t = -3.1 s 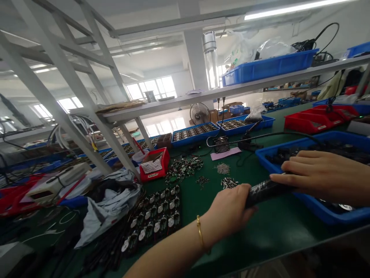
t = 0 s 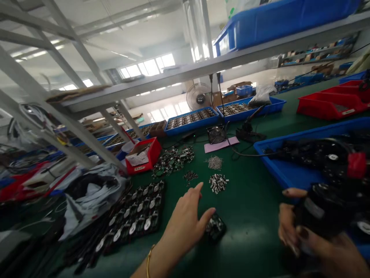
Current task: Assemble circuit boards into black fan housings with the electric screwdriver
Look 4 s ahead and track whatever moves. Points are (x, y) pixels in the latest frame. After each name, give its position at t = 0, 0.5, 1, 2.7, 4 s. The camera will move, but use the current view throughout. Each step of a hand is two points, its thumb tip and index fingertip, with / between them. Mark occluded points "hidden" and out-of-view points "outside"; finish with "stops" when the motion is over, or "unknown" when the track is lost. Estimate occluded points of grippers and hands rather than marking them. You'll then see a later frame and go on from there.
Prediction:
black electric screwdriver: (321, 212) (225, 192) (228, 199) (212, 230) (226, 234)
black fan housing with circuit board: (216, 228) (218, 228) (220, 239) (229, 247) (230, 247)
left hand: (210, 208)/(203, 186) (218, 243)/(204, 214) (218, 254)/(216, 232) (223, 262)/(222, 235) (223, 262)/(223, 235)
right hand: (294, 218)/(282, 190) (233, 193)/(213, 177) (233, 206)/(227, 191) (219, 217)/(221, 234) (231, 221)/(250, 243)

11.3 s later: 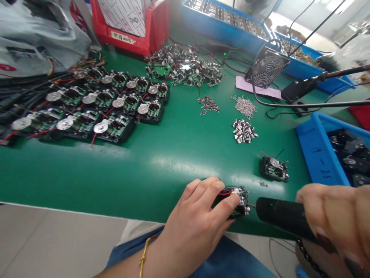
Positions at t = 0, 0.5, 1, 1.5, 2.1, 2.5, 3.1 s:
black electric screwdriver: (290, 215) (286, 215) (293, 214) (293, 211) (292, 212) (289, 212) (302, 218)

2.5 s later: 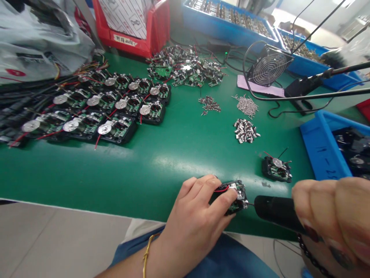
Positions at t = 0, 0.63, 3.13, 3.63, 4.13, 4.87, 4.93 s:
black electric screwdriver: (290, 213) (304, 220) hidden (340, 238) (310, 223) (297, 219) (294, 218)
black fan housing with circuit board: (232, 197) (231, 197) (265, 177) stops
black fan housing with circuit board: (152, 112) (152, 112) (193, 155) (233, 202) stops
left hand: (234, 210)/(238, 194) (235, 210)/(237, 193) (188, 164)/(192, 150) (232, 215)/(237, 200) (233, 215)/(239, 198) (236, 217)/(240, 199) (237, 218)/(240, 200)

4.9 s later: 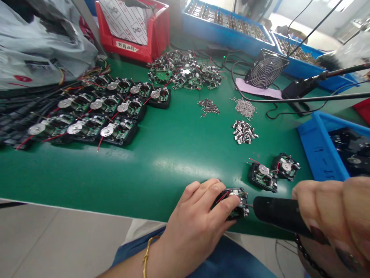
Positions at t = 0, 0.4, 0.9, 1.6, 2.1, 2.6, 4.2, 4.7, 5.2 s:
black electric screwdriver: (290, 215) (286, 215) (290, 217) (290, 215) (289, 218) (296, 221) hidden (325, 218) (300, 214)
black fan housing with circuit board: (232, 203) (233, 203) (233, 203) (231, 199) (232, 198) (232, 199) (262, 185) stops
black fan housing with circuit board: (119, 132) (119, 132) (119, 132) (119, 132) (119, 132) (119, 132) (120, 137) (231, 200) (233, 202)
left hand: (236, 218)/(239, 199) (237, 218)/(239, 199) (236, 216)/(238, 199) (235, 212)/(237, 194) (234, 213)/(237, 194) (234, 211)/(237, 195) (130, 148)/(109, 138) (228, 214)/(233, 194) (233, 216)/(238, 195)

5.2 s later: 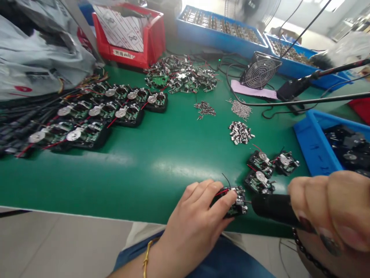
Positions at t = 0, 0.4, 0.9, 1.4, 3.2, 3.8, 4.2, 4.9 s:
black electric screwdriver: (288, 210) (284, 209) (283, 209) (274, 210) hidden (275, 209) (277, 211) (279, 214)
left hand: (231, 216)/(236, 195) (231, 215)/(236, 194) (233, 215)/(236, 195) (234, 216)/(236, 194) (229, 209)/(232, 190) stops

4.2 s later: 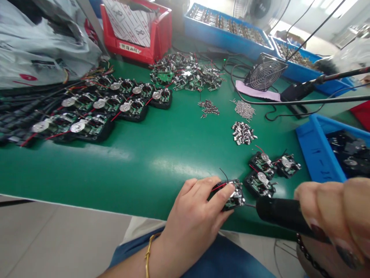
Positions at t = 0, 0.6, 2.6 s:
black fan housing with circuit board: (229, 195) (229, 195) (238, 161)
black fan housing with circuit board: (162, 97) (162, 97) (235, 202)
left hand: (231, 208)/(235, 189) (232, 208)/(235, 189) (232, 214)/(242, 195)

